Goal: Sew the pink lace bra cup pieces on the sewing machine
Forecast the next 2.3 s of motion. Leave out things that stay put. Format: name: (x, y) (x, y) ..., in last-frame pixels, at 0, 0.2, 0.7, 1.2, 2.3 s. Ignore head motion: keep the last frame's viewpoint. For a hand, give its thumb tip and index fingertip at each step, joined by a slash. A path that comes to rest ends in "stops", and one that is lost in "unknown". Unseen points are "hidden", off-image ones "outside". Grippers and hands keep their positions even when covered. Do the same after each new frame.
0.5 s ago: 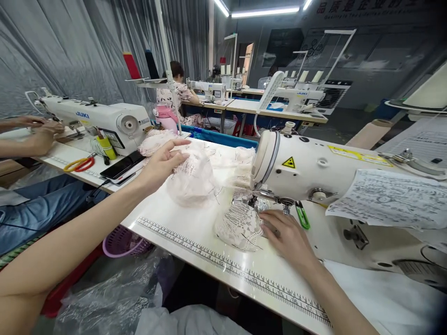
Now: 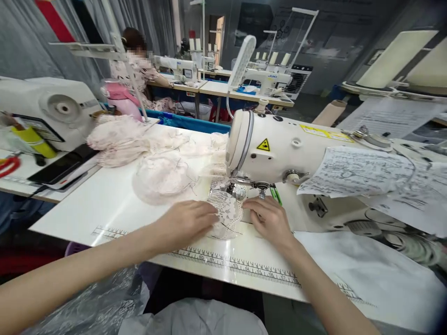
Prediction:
left hand: (210, 224)/(216, 221) (231, 238)/(232, 220) (229, 213)/(231, 199) (232, 211)/(232, 194) (233, 209)/(232, 193)
right hand: (255, 207)/(242, 209) (252, 210)/(239, 211) (244, 203)/(232, 200) (244, 201)/(233, 196) (245, 202)/(234, 195)

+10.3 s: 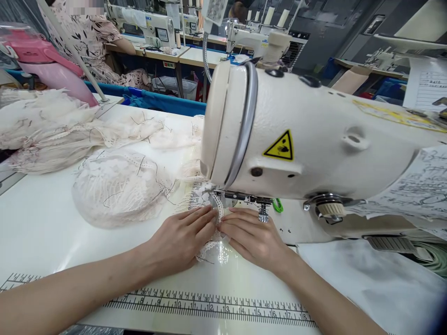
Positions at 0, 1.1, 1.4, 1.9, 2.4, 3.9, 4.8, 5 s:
pale pink lace bra cup piece: (210, 221) (208, 217) (203, 208) (202, 206) (200, 208) (200, 201) (198, 195) (198, 195)
left hand: (192, 240)/(214, 226) (194, 229)/(210, 223) (189, 221)/(205, 219) (190, 224)/(207, 213) (200, 229)/(215, 208) (199, 223)/(215, 208) (200, 221)/(214, 203) (205, 222)/(214, 203)
right hand: (229, 228)/(220, 230) (219, 229)/(213, 231) (217, 225)/(210, 228) (219, 222)/(213, 223) (225, 218)/(216, 218) (226, 218)/(215, 215) (221, 219)/(211, 221) (224, 217)/(214, 219)

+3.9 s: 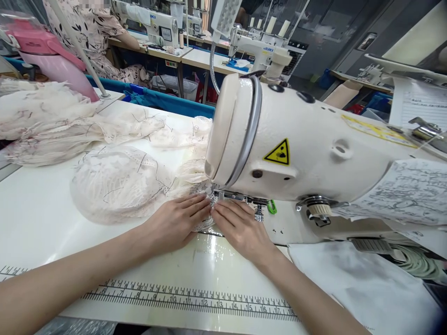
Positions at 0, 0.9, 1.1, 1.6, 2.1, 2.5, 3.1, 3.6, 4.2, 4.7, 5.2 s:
pale pink lace bra cup piece: (199, 200) (197, 194) (197, 194) (199, 193) (198, 192) (198, 190) (194, 185) stops
left hand: (198, 221)/(212, 208) (198, 219)/(212, 203) (202, 220)/(212, 202) (207, 220)/(215, 203) (210, 220)/(218, 202) (206, 220)/(217, 208) (202, 216)/(212, 203) (199, 215)/(209, 203) (206, 217)/(211, 200) stops
right hand: (223, 217)/(213, 214) (218, 218)/(208, 219) (222, 217)/(212, 218) (228, 214)/(216, 214) (231, 209)/(222, 209) (230, 212)/(219, 209) (220, 213)/(209, 215) (217, 214)/(207, 214) (220, 214)/(212, 213) (221, 214)/(218, 209) (222, 211)/(220, 205)

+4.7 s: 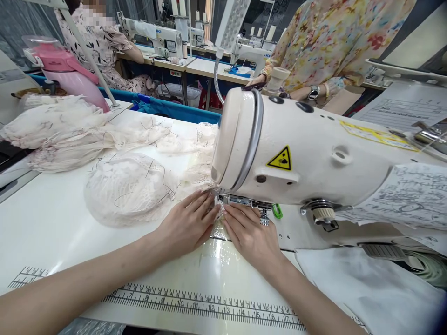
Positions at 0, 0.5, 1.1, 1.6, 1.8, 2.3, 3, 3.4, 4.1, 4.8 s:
pale pink lace bra cup piece: (200, 187) (199, 188) (201, 187) (201, 185) (201, 185) (198, 183) (198, 178) stops
pale pink lace bra cup piece: (131, 189) (131, 189) (131, 189) (131, 189) (131, 189) (131, 189) (124, 183) (130, 190) (207, 259) (202, 235)
left hand: (216, 221)/(220, 206) (215, 222)/(222, 206) (214, 221)/(218, 204) (215, 221)/(219, 204) (215, 221)/(217, 203) (216, 222)/(216, 199) (157, 200)/(153, 192) (121, 176)/(126, 175) (218, 214)/(212, 212) (209, 225)/(220, 209)
right hand: (227, 218)/(224, 214) (227, 215)/(225, 210) (221, 219)/(221, 208) (221, 219)/(221, 206) (221, 219)/(220, 207) (225, 220)/(222, 213) (232, 222)/(227, 220) (232, 220)/(229, 220) (248, 211)/(239, 205) (236, 218)/(224, 212)

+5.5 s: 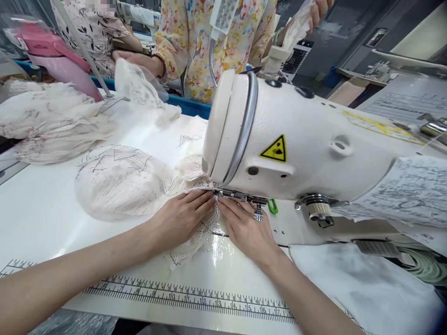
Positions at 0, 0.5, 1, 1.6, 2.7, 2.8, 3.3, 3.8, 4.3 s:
pale pink lace bra cup piece: (196, 226) (198, 216) (198, 207) (202, 205) (202, 205) (202, 205) (207, 203) (206, 204) (201, 199)
left hand: (205, 214)/(215, 201) (207, 238)/(212, 218) (183, 226)/(189, 229) (201, 212)/(200, 218) (202, 217)/(217, 207) (206, 220)/(218, 206) (208, 219)/(218, 203) (206, 221)/(217, 207) (200, 218)/(214, 207)
right hand: (230, 212)/(219, 204) (231, 218)/(217, 215) (218, 225)/(211, 227) (217, 221)/(210, 224) (219, 223)/(211, 225) (221, 222)/(213, 223) (227, 219)/(217, 218) (223, 220)/(212, 220) (217, 219)/(210, 221)

